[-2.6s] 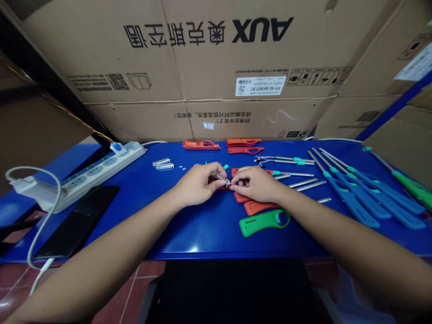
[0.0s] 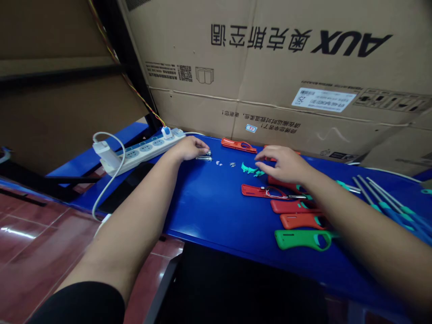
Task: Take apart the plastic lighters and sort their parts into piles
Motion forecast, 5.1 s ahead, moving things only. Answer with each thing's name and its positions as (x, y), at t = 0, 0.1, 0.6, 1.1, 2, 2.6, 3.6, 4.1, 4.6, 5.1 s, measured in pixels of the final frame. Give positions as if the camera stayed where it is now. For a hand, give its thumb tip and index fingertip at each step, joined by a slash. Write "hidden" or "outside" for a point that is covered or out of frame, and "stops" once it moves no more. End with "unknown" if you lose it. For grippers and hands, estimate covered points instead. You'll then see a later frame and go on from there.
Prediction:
red lighter casing half: (262, 192) (262, 192) (262, 192) (263, 191) (231, 146) (251, 149) (245, 150) (247, 148) (252, 154) (258, 150)
metal nozzle tube with wires: (297, 196) (297, 196) (310, 197) (313, 190) (307, 169) (321, 172) (318, 172) (317, 172) (315, 172) (321, 173)
left hand: (209, 152)/(209, 151) (209, 155)/(209, 152) (221, 147)/(217, 146) (256, 199)/(255, 189) (227, 153)/(225, 147) (243, 153)/(243, 150) (231, 154)/(235, 152) (236, 154)/(236, 148) (243, 155)/(244, 142) (249, 149)/(248, 141)
right hand: (258, 165)/(256, 163) (273, 166)/(269, 165) (299, 195)/(294, 198) (298, 190)/(295, 192) (306, 167)/(304, 171) (312, 170)/(308, 170) (313, 173)/(308, 173) (312, 173)/(308, 173) (313, 173)/(307, 173) (324, 189)/(316, 190)

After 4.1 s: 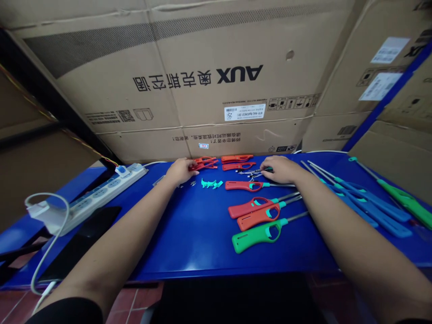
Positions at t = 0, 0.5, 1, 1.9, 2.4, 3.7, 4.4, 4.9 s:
green lighter casing cover half: (257, 236) (257, 236) (257, 236) (257, 236) (257, 236) (226, 199) (213, 315) (184, 302)
green lighter casing base half: (257, 238) (257, 238) (257, 238) (257, 238) (257, 238) (226, 202) (213, 319) (184, 309)
metal nozzle tube with wires: (297, 216) (297, 216) (297, 216) (297, 216) (297, 216) hidden hidden (247, 250)
left hand: (197, 173)/(197, 167) (201, 173)/(202, 160) (207, 165)/(206, 158) (187, 179)/(197, 178) (189, 177)/(193, 175) (226, 209)/(222, 193) outside/(205, 317) unknown
right hand: (262, 172)/(261, 172) (263, 172)/(261, 172) (269, 185)/(266, 187) (259, 190)/(254, 190) (263, 188)/(260, 188) (242, 196)/(243, 193) (238, 306)/(254, 288) (271, 262)/(279, 255)

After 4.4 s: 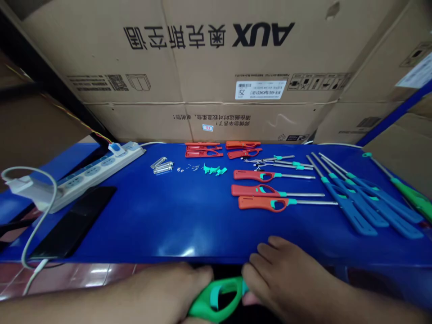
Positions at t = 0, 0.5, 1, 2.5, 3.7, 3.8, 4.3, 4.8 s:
green lighter casing cover half: (213, 302) (184, 291) (228, 189) (217, 207) (216, 207) (216, 205) (233, 167) (215, 160)
green lighter casing base half: (213, 305) (184, 292) (228, 192) (210, 215) (260, 249) (260, 238) (235, 213) (223, 221)
metal nozzle tube with wires: hidden (249, 241) hidden hidden hidden hidden (263, 197) (257, 204)
right hand: (240, 296)/(256, 279) (280, 257)/(288, 250) (241, 202)/(242, 189) (236, 203)/(236, 199) (231, 195)/(232, 197) (231, 193)/(232, 195) (249, 159)/(249, 157) (238, 168)/(230, 171)

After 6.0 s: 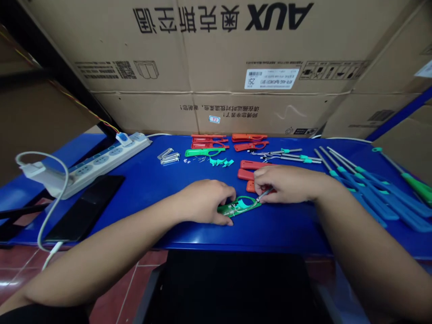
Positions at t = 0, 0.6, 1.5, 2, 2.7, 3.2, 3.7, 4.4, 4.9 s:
green lighter casing base half: (237, 207) (233, 198) (233, 197) (232, 197) (233, 198) (227, 201) (234, 194) (236, 193) (235, 189)
teal plastic trigger: (242, 204) (238, 196) (239, 195) (238, 196) (253, 220) stops
clear lighter gas tank: (228, 210) (225, 200) (225, 198) (225, 198) (228, 197) (229, 190) (226, 190) (221, 187) (224, 187)
metal nozzle tube with wires: (265, 193) (261, 196) hidden hidden hidden hidden hidden (252, 186) (251, 179)
left hand: (230, 226)/(232, 205) (226, 213)/(229, 196) (228, 209)/(225, 197) (228, 209)/(225, 198) (230, 198)/(227, 198) (234, 183)/(227, 194) (227, 187)/(227, 189) (225, 194)/(231, 183) (231, 200)/(236, 181)
right hand: (264, 199)/(266, 197) (261, 200)/(263, 198) (251, 198)/(254, 199) (248, 199)/(252, 205) (254, 210)/(254, 207) (251, 201)/(254, 203) (256, 198)/(257, 201) (254, 192)/(244, 189) (247, 184)/(246, 186)

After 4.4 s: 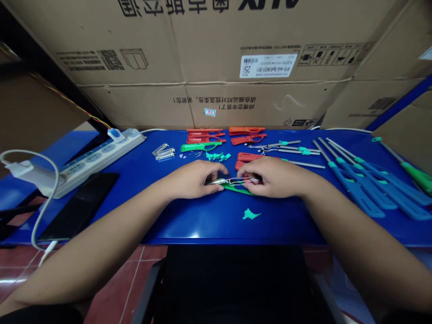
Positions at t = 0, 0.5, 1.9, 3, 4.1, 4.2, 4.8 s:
clear lighter gas tank: (218, 182) (221, 182) (219, 169) hidden hidden hidden (156, 149)
metal nozzle tube with wires: (248, 180) (247, 173) (275, 202) (275, 202) (275, 202) (280, 193) (304, 155)
left hand: (222, 189)/(227, 178) (228, 194)/(233, 175) (223, 173)/(226, 169) unknown
right hand: (251, 185)/(241, 183) (243, 178)/(242, 180) (232, 175)/(229, 177) (204, 159)/(207, 161) (281, 203)/(278, 203) (285, 195)/(281, 196) (308, 155)/(305, 154)

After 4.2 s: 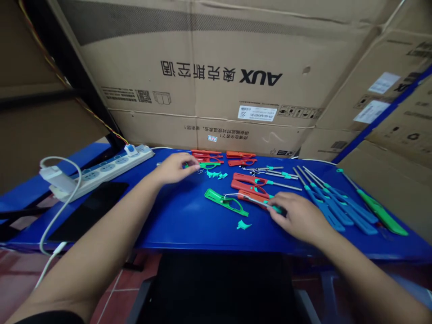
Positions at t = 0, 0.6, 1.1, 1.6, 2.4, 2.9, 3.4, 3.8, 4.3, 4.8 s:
green lighter casing base half: (226, 202) (224, 202) (218, 195) (198, 162) (244, 156) (247, 161) (251, 176) (226, 163) (208, 152) (245, 162)
teal plastic trigger: (243, 225) (243, 225) (240, 223) (220, 178) hidden hidden hidden hidden hidden hidden
metal nozzle tube with wires: (267, 205) (285, 178) (281, 176) (281, 176) hidden hidden hidden hidden hidden hidden
red lighter with teal trigger: (254, 179) (254, 179) (254, 179) (254, 176) (254, 171) (256, 191) (251, 192) stops
red lighter with teal trigger: (253, 188) (253, 188) (253, 188) (254, 185) (255, 180) (256, 203) stops
orange-red lighter with teal trigger: (259, 200) (259, 200) (259, 200) (259, 200) (263, 200) (267, 214) (266, 218) stops
left hand: (198, 165)/(196, 166) (211, 205)/(217, 191) (209, 200)/(211, 192) (193, 166)/(191, 160) (259, 189)/(256, 170) (263, 200)/(254, 183) (198, 161)/(198, 160) (195, 163)/(192, 162) (194, 156)/(193, 156) (196, 159)/(195, 156)
right hand: (270, 208)/(268, 209) (289, 178)/(287, 178) (242, 225)/(239, 226) (223, 179)/(225, 180) (257, 158)/(254, 158) (260, 164)/(257, 164) (263, 174)/(261, 176) (237, 163)/(236, 164) (213, 157)/(211, 152) (255, 159)/(247, 158)

